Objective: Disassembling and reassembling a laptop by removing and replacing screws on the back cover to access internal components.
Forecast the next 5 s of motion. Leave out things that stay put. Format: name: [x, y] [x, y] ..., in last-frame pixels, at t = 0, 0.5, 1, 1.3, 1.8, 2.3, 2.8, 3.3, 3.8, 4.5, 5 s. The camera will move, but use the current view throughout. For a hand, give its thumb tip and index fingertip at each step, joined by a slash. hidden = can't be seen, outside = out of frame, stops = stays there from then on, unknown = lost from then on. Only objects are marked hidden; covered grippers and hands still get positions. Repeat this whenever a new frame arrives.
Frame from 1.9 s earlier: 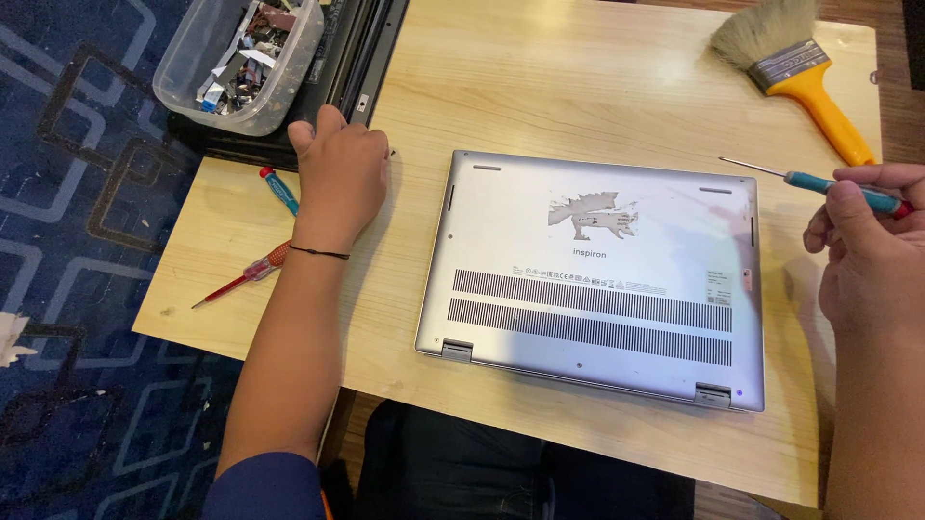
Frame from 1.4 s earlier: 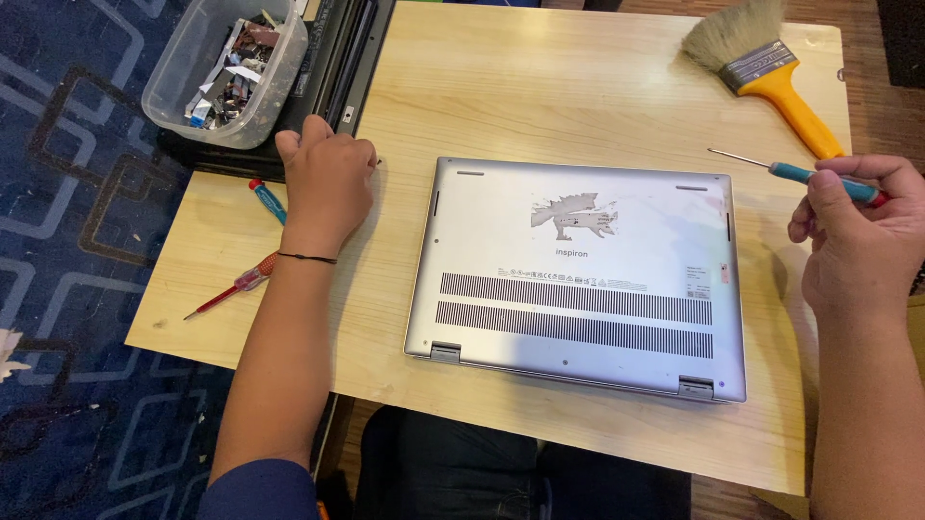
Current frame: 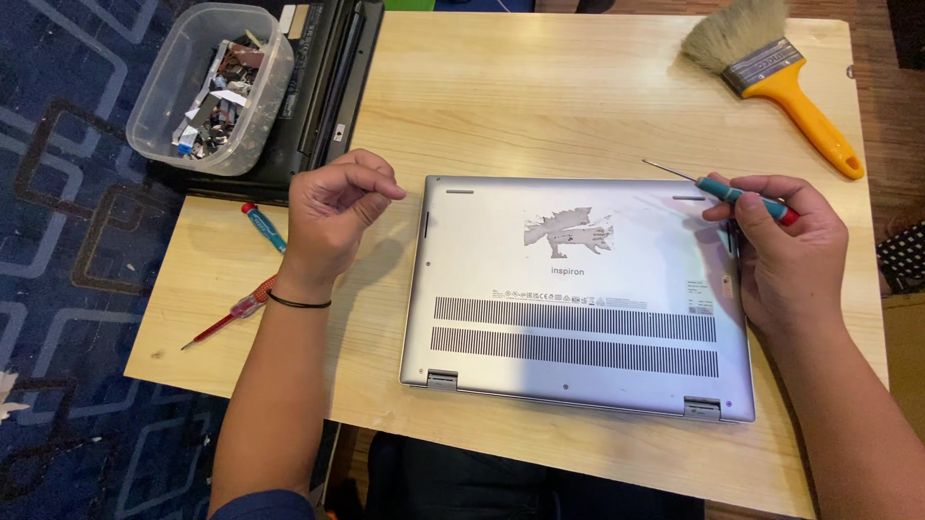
silver Inspiron laptop: [577, 292] [558, 298] [561, 311] [583, 339] [608, 358] [614, 300] [636, 281] stops
teal precision screwdriver with red cap: [723, 191] [741, 197] [758, 188] [772, 189] [735, 352] [566, 191] [746, 311] [736, 322] [738, 323] [740, 326] [746, 332]
left hand: [393, 193]/[396, 194] [434, 206]/[436, 216] [453, 227]/[460, 235] [431, 297]/[449, 280] [433, 435]/[459, 430] [713, 517]/outside [472, 390]/[471, 383] [475, 402]/[477, 401] [505, 407]/[500, 410] [497, 407]/[494, 412] [500, 403]/[495, 404]
right hand: [740, 195]/[741, 185] [762, 198]/[765, 199] [782, 190]/[785, 188] [793, 189]/[796, 184] [763, 373]/[755, 353] [575, 195]/[571, 185] [764, 322]/[761, 305] [756, 333]/[756, 315] [760, 334]/[757, 317] [761, 338]/[760, 322] [769, 343]/[766, 327]

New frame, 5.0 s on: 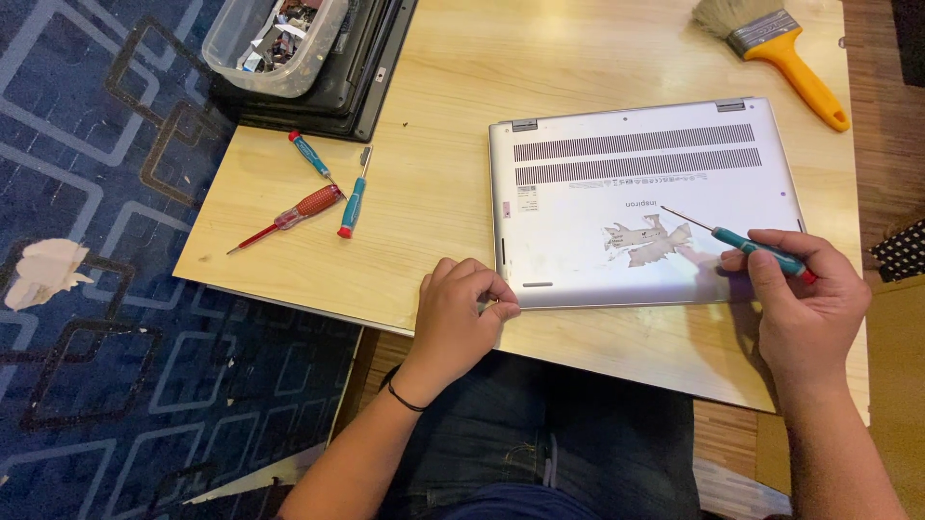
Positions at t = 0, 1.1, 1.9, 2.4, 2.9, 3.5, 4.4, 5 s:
teal precision screwdriver with red cap: [737, 241] [746, 246] [606, 106] [609, 112] [611, 113] [610, 115] [612, 116] [590, 263]
left hand: [514, 309]/[510, 307] [515, 307]/[509, 307] [502, 307]/[506, 303] [508, 303]/[512, 299] [503, 301]/[508, 297] [504, 302]/[508, 298] [508, 307]/[522, 258] [509, 298]/[535, 254]
right hand: [757, 249]/[755, 236] [761, 252]/[763, 238] [616, 113]/[613, 99] [618, 120]/[615, 103] [619, 122]/[615, 106] [619, 123]/[615, 106] [621, 125]/[616, 108] [607, 271]/[600, 266]

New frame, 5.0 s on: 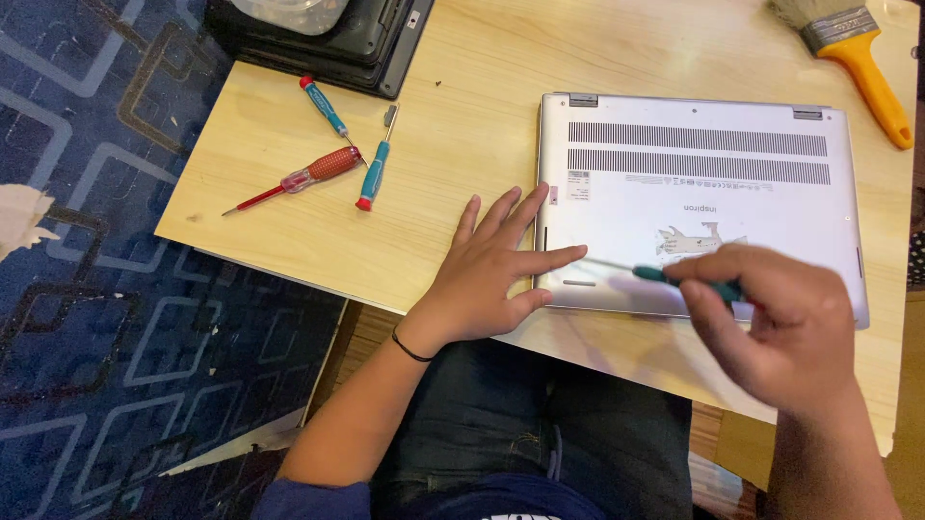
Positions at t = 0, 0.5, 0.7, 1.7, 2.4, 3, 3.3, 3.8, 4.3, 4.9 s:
teal precision screwdriver with red cap: [665, 276] [614, 324] [606, 327] [561, 320] hidden hidden hidden hidden hidden hidden
tiny dark screw: hidden [556, 300] [556, 300] [537, 289] hidden hidden hidden hidden hidden hidden
left hand: [547, 296]/[585, 252] [549, 293]/[581, 260] [548, 291]/[580, 260] [511, 283]/[566, 241] [507, 281]/[563, 243] [550, 318]/[557, 273] [558, 301]/[550, 285] [557, 299]/[559, 284] [541, 307]/[550, 289] [655, 113]/[646, 85]
right hand: [686, 288]/[675, 280] [632, 335]/[617, 332] [621, 336]/[607, 332] [568, 344]/[580, 338] [543, 328]/[558, 306] [602, 316]/[561, 316] [551, 337]/[565, 293] [564, 317]/[578, 301] [611, 335]/[554, 322] [630, 293]/[603, 303]

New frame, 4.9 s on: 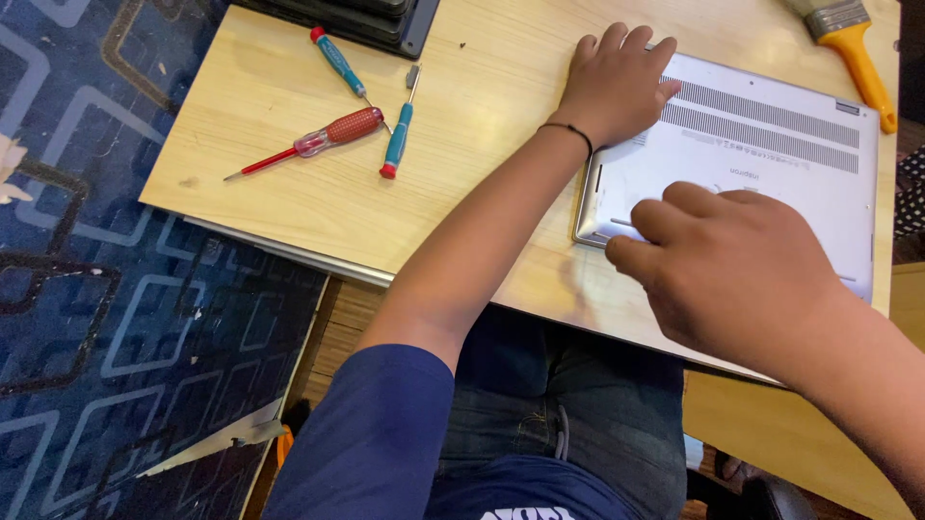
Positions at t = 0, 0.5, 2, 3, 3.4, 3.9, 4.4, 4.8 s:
teal precision screwdriver with red cap: hidden [632, 263] [673, 298] [742, 111] [727, 120] [715, 127] stops
left hand: [675, 84]/[665, 57] [631, 86]/[657, 62] [610, 104]/[636, 83] [442, 47]/[463, 46] [454, 46]/[468, 49] [460, 43]/[471, 52] [460, 48]/[466, 52] [478, 43]/[477, 45]
right hand: [679, 254]/[653, 265] [631, 276]/[688, 293] [668, 312]/[692, 304] [756, 108]/[772, 99] [736, 116]/[750, 115] [722, 128]/[741, 123] stops

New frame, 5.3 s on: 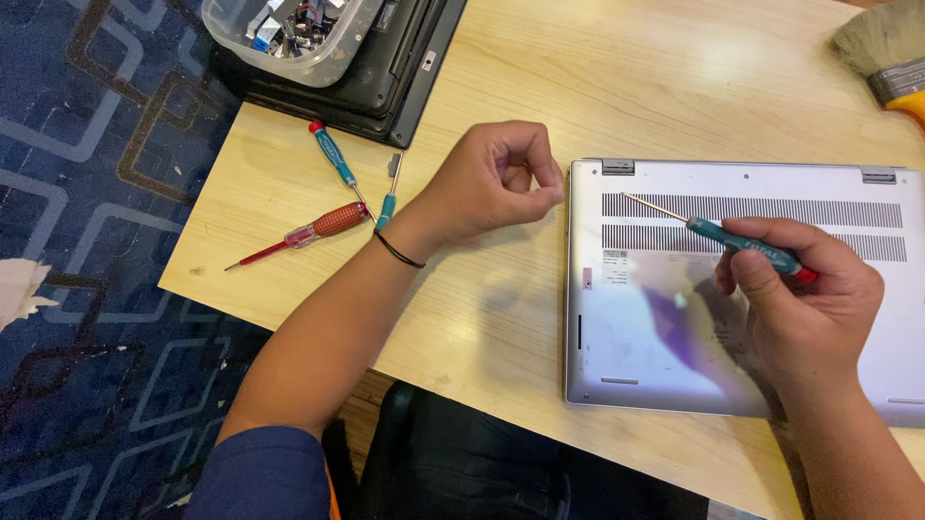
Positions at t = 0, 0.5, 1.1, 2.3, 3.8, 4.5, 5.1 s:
teal precision screwdriver with red cap: [720, 235] [709, 255] [699, 257] [676, 264] [712, 255] [711, 241] [707, 237]
tiny dark screw: hidden hidden [598, 209] [603, 221] [469, 274] stops
left hand: [558, 197]/[538, 190] [591, 199]/[591, 196] [596, 195]/[596, 196] [602, 216]/[602, 218] [480, 272]/[489, 250] [439, 275]/[456, 273] [458, 272]/[471, 268]
right hand: [735, 245]/[734, 227] [725, 272]/[725, 247] [714, 271]/[714, 250] [702, 289]/[693, 278] [724, 265]/[754, 252] [726, 240]/[752, 236] [724, 238]/[748, 233]

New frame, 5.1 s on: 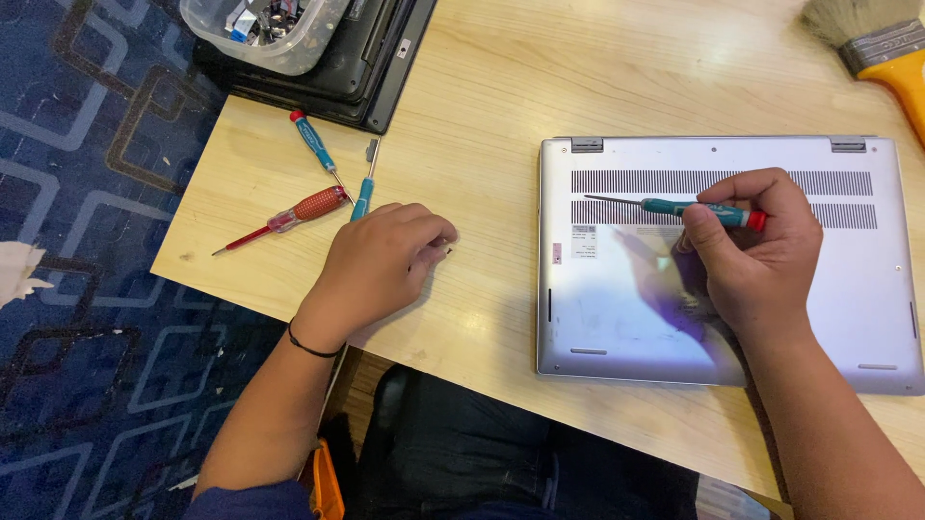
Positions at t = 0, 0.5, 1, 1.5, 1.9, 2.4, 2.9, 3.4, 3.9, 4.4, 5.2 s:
teal precision screwdriver with red cap: [675, 208] [674, 211] [676, 210] [675, 211] [674, 210] [711, 219] [632, 200] [600, 208] [597, 209] [594, 226] [563, 234]
tiny dark screw: [449, 251] [502, 255] [558, 260] hidden hidden hidden [565, 260] [565, 260] [565, 260] hidden hidden
left hand: [434, 250]/[447, 246] [452, 256]/[450, 259] [550, 262]/[557, 260] [559, 260]/[559, 261] [563, 258]/[560, 261] [553, 267]/[565, 264] [574, 200]/[583, 200] [569, 190]/[578, 195] [563, 186]/[581, 186] [571, 258]/[569, 209] [577, 281]/[580, 227]
right hand: [691, 208]/[713, 202] [689, 209]/[710, 205] [687, 207]/[711, 204] [687, 208]/[707, 207] [687, 207]/[707, 204] [766, 200]/[738, 193] [648, 184]/[669, 135] [615, 211]/[627, 180] [614, 211]/[623, 181] [569, 252]/[584, 210] [572, 249]/[569, 225]

